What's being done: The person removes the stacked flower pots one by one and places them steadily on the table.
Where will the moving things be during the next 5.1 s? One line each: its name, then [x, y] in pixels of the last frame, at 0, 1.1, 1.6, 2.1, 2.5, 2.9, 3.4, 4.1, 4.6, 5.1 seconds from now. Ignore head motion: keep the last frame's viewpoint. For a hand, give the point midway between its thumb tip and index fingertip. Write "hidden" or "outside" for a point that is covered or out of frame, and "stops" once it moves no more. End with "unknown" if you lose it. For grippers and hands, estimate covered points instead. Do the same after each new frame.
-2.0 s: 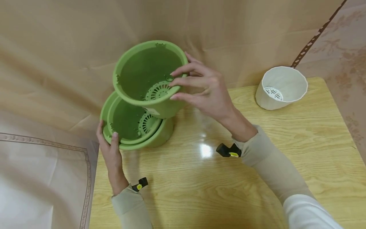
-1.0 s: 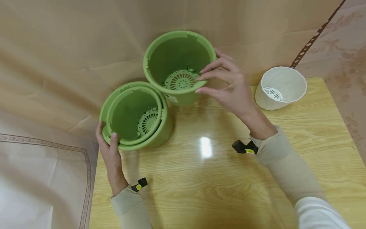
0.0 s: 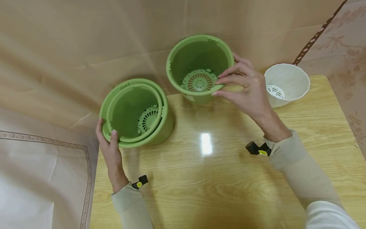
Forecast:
small green plastic flower pot: [200, 69] [217, 76] [223, 80] [229, 83] [236, 84] [240, 85] [242, 89] stops
right hand: [218, 89] [231, 96] [237, 99] [241, 102] [247, 104] [251, 104] [253, 107] [253, 107] [254, 107] [257, 106]

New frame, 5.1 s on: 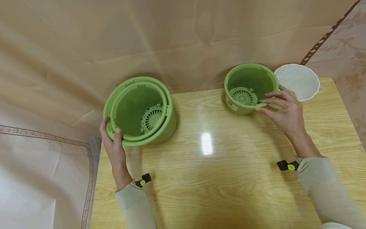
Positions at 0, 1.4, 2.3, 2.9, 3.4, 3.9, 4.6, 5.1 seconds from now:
right hand: [263, 107] [246, 97] [217, 98] [200, 102] [191, 104] [181, 107] [164, 112] [159, 116]

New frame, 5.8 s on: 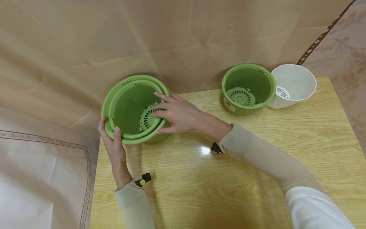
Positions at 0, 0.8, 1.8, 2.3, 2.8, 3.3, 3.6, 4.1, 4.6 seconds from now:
medium green plastic flower pot: [137, 109] [136, 108] [137, 109] [137, 109] [136, 107] [134, 106] [132, 104] [127, 101] [120, 94]
right hand: [155, 124] [158, 126] [160, 129] [158, 130] [157, 128] [153, 126] [151, 127] [147, 126] [142, 121]

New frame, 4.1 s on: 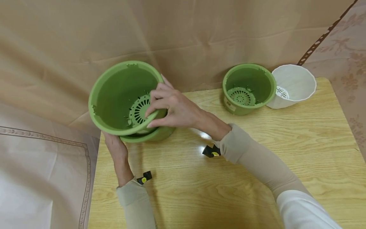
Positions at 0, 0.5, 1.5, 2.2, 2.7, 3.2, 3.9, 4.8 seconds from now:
medium green plastic flower pot: [129, 100] [123, 92] [125, 81] [151, 67] [169, 61] [182, 58] [196, 56] [197, 65]
right hand: [149, 124] [144, 119] [148, 113] [168, 97] [186, 91] [197, 86] [209, 83] [209, 93]

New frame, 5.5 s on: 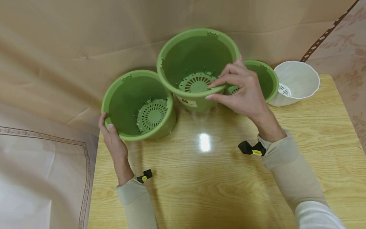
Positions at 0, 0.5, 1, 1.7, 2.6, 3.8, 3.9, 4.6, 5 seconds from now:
medium green plastic flower pot: [199, 68] [201, 71] [203, 73] [203, 80] [203, 85] [203, 88] stops
right hand: [211, 95] [213, 96] [215, 98] [213, 103] [214, 108] [209, 112] stops

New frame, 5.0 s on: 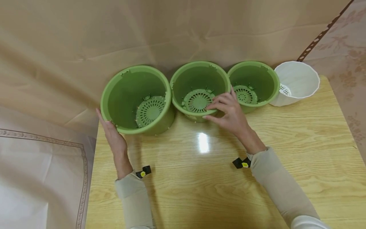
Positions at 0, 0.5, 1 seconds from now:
left hand: [101, 114] [112, 120] [121, 125]
right hand: [207, 115] [204, 108] [213, 107]

